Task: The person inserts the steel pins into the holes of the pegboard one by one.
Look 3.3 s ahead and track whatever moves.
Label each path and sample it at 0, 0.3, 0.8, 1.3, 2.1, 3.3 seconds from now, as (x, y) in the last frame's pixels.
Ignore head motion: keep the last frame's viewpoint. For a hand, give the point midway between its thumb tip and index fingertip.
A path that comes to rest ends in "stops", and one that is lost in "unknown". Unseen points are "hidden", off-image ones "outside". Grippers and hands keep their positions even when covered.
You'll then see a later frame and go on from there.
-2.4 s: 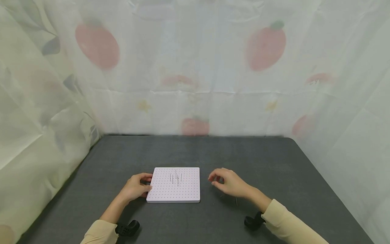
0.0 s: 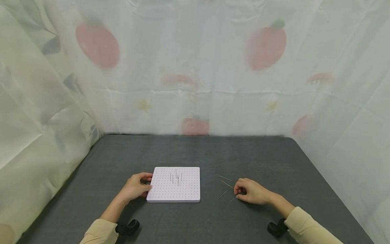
thin steel pin: (234, 198) (235, 197) (235, 196) (233, 191) (221, 180) (198, 174)
right hand: (233, 198) (232, 198) (232, 197) (230, 192) (217, 181) (195, 174)

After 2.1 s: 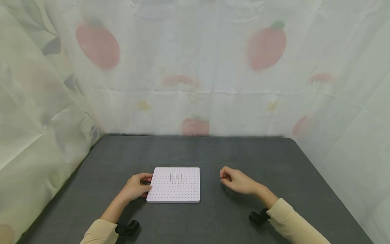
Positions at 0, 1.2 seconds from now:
thin steel pin: (221, 180) (198, 174)
right hand: (217, 182) (195, 174)

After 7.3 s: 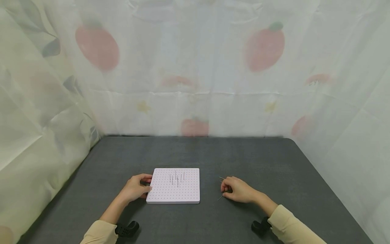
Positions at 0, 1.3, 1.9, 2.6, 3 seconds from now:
thin steel pin: (222, 197) (220, 193) (215, 185) (204, 178) (199, 176)
right hand: (219, 195) (218, 193) (211, 186) (201, 179) (196, 178)

